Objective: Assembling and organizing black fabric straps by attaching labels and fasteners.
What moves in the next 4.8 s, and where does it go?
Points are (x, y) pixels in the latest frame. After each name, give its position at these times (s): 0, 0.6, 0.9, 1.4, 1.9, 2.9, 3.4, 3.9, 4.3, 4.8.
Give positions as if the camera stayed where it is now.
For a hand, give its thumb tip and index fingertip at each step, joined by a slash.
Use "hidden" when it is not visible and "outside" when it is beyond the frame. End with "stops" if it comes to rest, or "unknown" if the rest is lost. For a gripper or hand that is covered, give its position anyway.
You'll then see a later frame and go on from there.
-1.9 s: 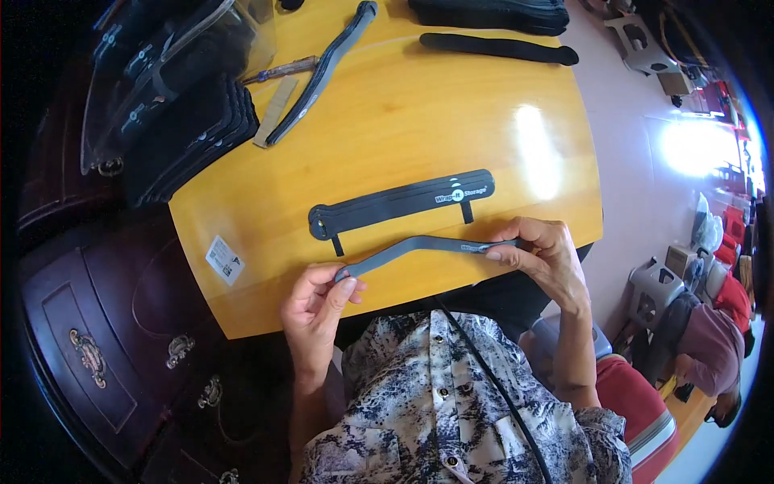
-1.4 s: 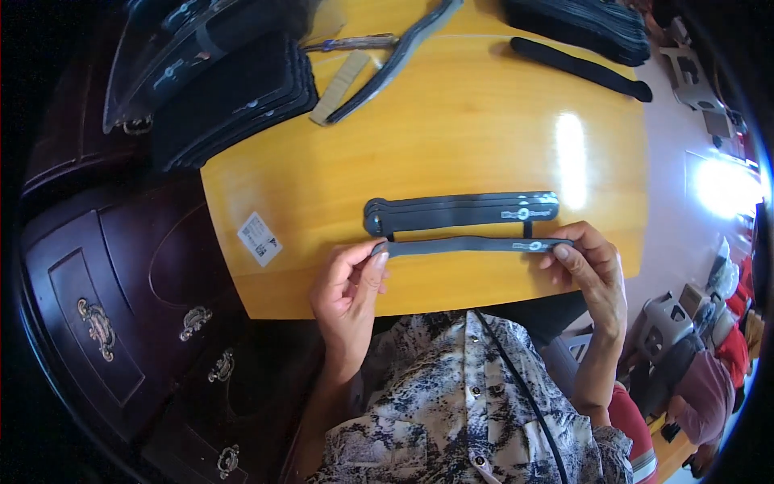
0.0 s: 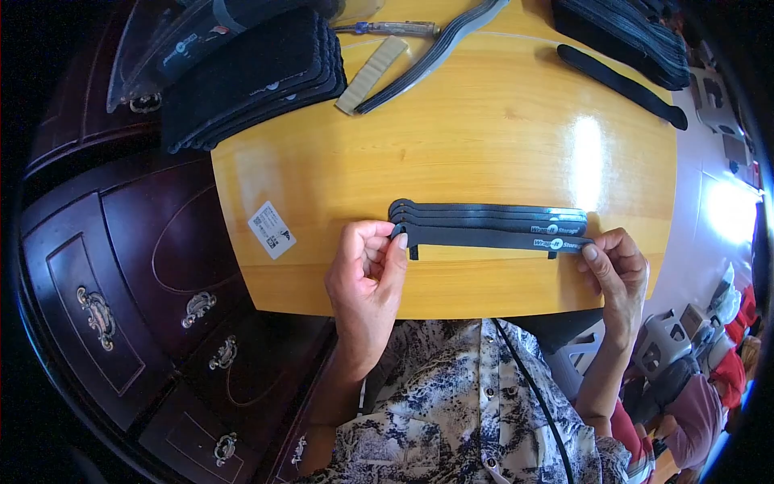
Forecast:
grey logo strap: (493, 240) (491, 240) (493, 237) (494, 235) (491, 235) (482, 229) (526, 244) stops
thin bundle of grey straps: (433, 56) (433, 56) (433, 56) (433, 56) (433, 56) (433, 56) (449, 17) (434, 114) (451, 188) (516, 228)
left hand: (402, 238)/(387, 229) (395, 237)/(391, 236) (391, 236)/(388, 237) (388, 234)/(382, 238) (387, 234)/(375, 236) (486, 267)/(501, 215) (475, 23)/(458, 0) (507, 81)/(497, 76) (507, 147)/(506, 127) (541, 342)/(555, 301)
right hand: (587, 244)/(591, 251) (581, 243)/(585, 251) (577, 242)/(578, 249) (573, 239)/(579, 251) (573, 229)/(584, 236) (535, 228)/(558, 228) (559, 277)/(571, 275) (554, 295)/(569, 290) (467, 349)/(476, 310) (547, 364)/(482, 387)

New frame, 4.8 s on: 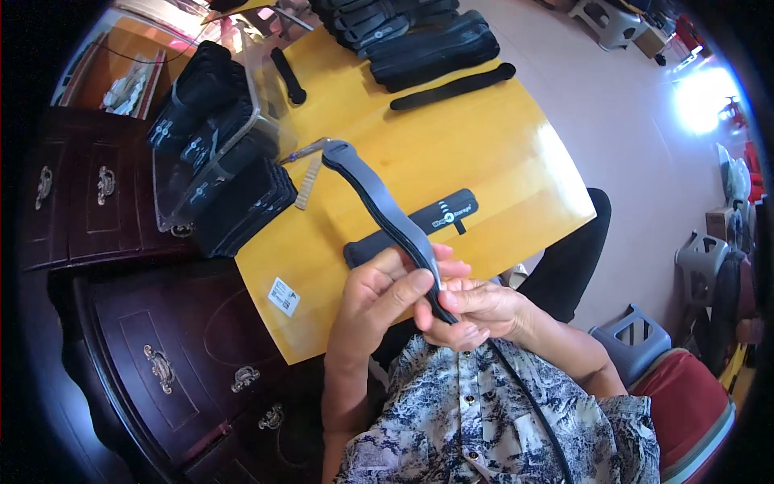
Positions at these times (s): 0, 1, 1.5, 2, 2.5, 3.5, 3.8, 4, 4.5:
thin bundle of grey straps: (393, 220) (370, 214) (385, 212) (369, 216) (383, 191) (361, 192) (392, 220) (380, 213) (390, 252)
left hand: (425, 269)/(438, 246) (436, 268)/(419, 229) (438, 282)/(418, 247) (432, 287)/(412, 263) (429, 282)/(414, 261) (401, 280)/(392, 263) (415, 293)/(405, 279) (410, 299)/(403, 284) (436, 346)/(416, 337)
right hand: (444, 284)/(409, 322) (457, 283)/(452, 262) (454, 280)/(447, 259) (449, 284)/(438, 261) (439, 279)/(446, 272) (416, 280)/(421, 267) (431, 295)/(449, 283) (426, 310)/(438, 299) (449, 334)/(471, 326)

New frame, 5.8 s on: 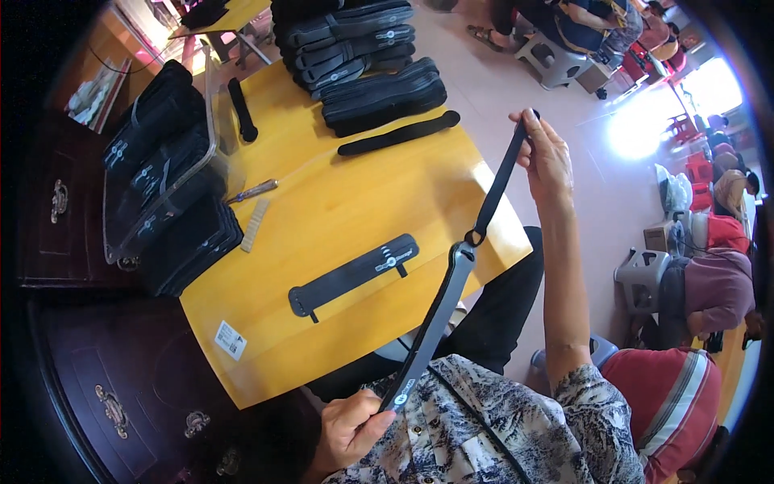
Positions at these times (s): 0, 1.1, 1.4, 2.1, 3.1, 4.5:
thin bundle of grey straps: (435, 324) (328, 295) (301, 295) (325, 281) (324, 268) (336, 264)
grey logo strap: (502, 179) (437, 187) stops
plain black strap: (400, 134) (400, 134) (400, 134) (400, 134) (396, 88) (382, 110)
left hand: (394, 415)/(382, 417) (312, 373)/(316, 357) (295, 357)/(302, 329) (362, 341)/(344, 323) (362, 335)/(342, 319) (364, 333)/(361, 322)
right hand: (529, 110)/(511, 115) (379, 214)/(389, 193) (375, 265)/(369, 245) (380, 345)/(373, 327) (405, 100)/(398, 83) (383, 326)/(376, 305)

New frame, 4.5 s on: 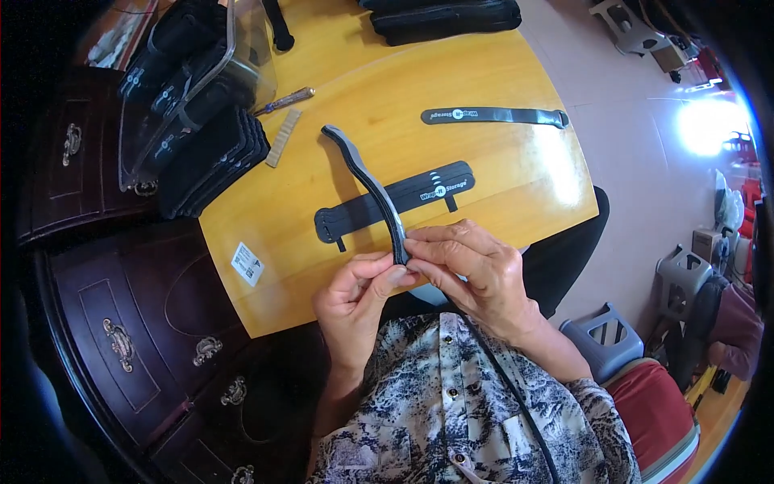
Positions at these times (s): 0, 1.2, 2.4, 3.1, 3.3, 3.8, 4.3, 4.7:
thin bundle of grey straps: (373, 186) (356, 165) (400, 131) (377, 175) (380, 177) (366, 176) (357, 160) (386, 149)
left hand: (396, 273)/(394, 259) (415, 267)/(414, 255) (418, 266)/(413, 265) (394, 256)/(394, 252) (396, 256)/(396, 250) (388, 251)/(389, 250) (398, 255)/(393, 256) (404, 256)/(400, 256)
right hand: (418, 269)/(415, 242) (426, 262)/(433, 252) (421, 251)/(420, 247) (416, 257)/(416, 233) (414, 260)/(419, 238) (405, 256)/(408, 234) (413, 253)/(411, 237) (412, 251)/(427, 247)

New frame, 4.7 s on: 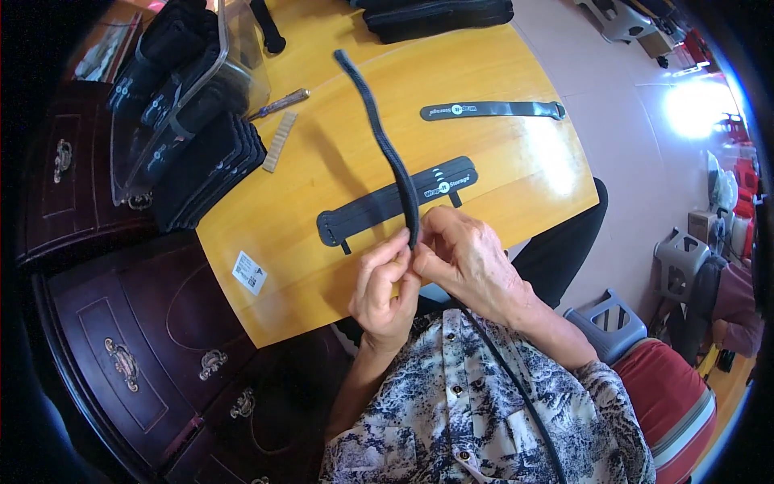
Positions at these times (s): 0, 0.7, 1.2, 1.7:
thin bundle of grey straps: (387, 148) (404, 147) (381, 143) (371, 142)
left hand: (410, 255)/(407, 255) (404, 255)/(396, 240) (379, 249)/(377, 237) (377, 248)/(378, 239)
right hand: (419, 250)/(433, 244) (411, 262)/(430, 261) (385, 238)/(405, 260) (395, 246)/(411, 241)

